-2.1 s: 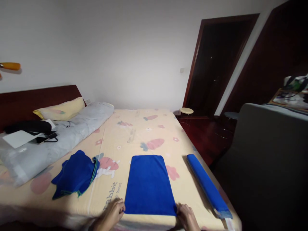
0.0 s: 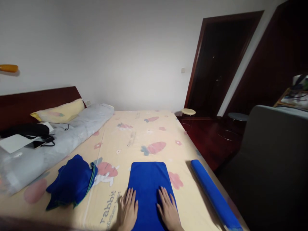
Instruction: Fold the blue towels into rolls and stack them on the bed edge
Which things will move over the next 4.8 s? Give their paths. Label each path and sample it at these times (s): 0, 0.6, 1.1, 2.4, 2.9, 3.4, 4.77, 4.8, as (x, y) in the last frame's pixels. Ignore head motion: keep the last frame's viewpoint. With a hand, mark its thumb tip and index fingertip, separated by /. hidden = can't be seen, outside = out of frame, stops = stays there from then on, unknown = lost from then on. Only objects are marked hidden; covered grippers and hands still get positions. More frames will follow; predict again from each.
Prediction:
left hand: (136, 202)/(137, 190) (135, 188)/(136, 177) (141, 171)/(139, 164) unknown
right hand: (158, 204)/(158, 191) (161, 194)/(163, 182) (156, 173)/(158, 166) unknown

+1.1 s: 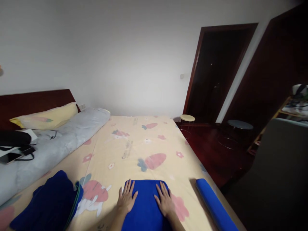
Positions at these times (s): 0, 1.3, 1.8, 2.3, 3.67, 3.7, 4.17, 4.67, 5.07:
plain blue towel: (146, 207) (146, 207) (146, 207) (147, 212) (147, 207) (147, 207) (147, 210) (147, 209) (146, 216)

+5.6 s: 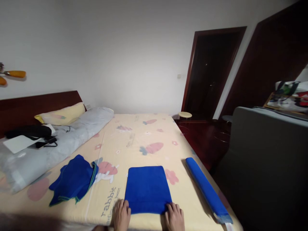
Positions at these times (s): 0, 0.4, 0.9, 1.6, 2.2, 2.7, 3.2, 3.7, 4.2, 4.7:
plain blue towel: (148, 190) (148, 189) (148, 189) (147, 191) (147, 191) (148, 192) (147, 194) (148, 194) (148, 195) (146, 198)
right hand: (167, 209)/(165, 205) (153, 208)/(149, 204) (170, 216)/(165, 206) (170, 202)/(168, 196) (166, 212)/(162, 200) (172, 207)/(168, 202) (161, 201)/(158, 196) (169, 209)/(164, 198) (171, 205)/(167, 200) (168, 193)/(167, 189)

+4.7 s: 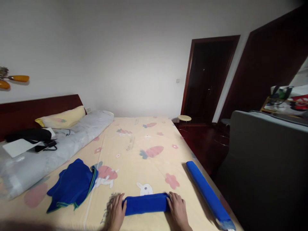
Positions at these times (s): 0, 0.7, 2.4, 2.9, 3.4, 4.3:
plain blue towel: (147, 204) (147, 202) (150, 210) (169, 182) (174, 187) (180, 192)
left hand: (124, 202)/(125, 195) (137, 216)/(143, 198) unknown
right hand: (169, 198)/(168, 194) (152, 214)/(148, 200) (151, 208)/(147, 198) (171, 159)/(170, 154) unknown

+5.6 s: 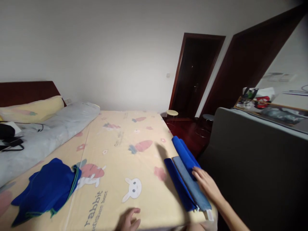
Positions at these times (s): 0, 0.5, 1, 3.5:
rolled blue towel: (188, 158) (188, 182) (186, 182) hidden
right hand: (199, 180)/(190, 174) (200, 199)/(201, 197) (194, 196)/(199, 193) unknown

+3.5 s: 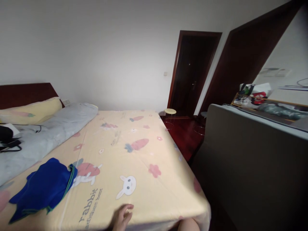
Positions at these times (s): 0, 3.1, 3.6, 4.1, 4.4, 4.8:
blue towel with green trim: hidden hidden (114, 177) (121, 182) (121, 183) (125, 189)

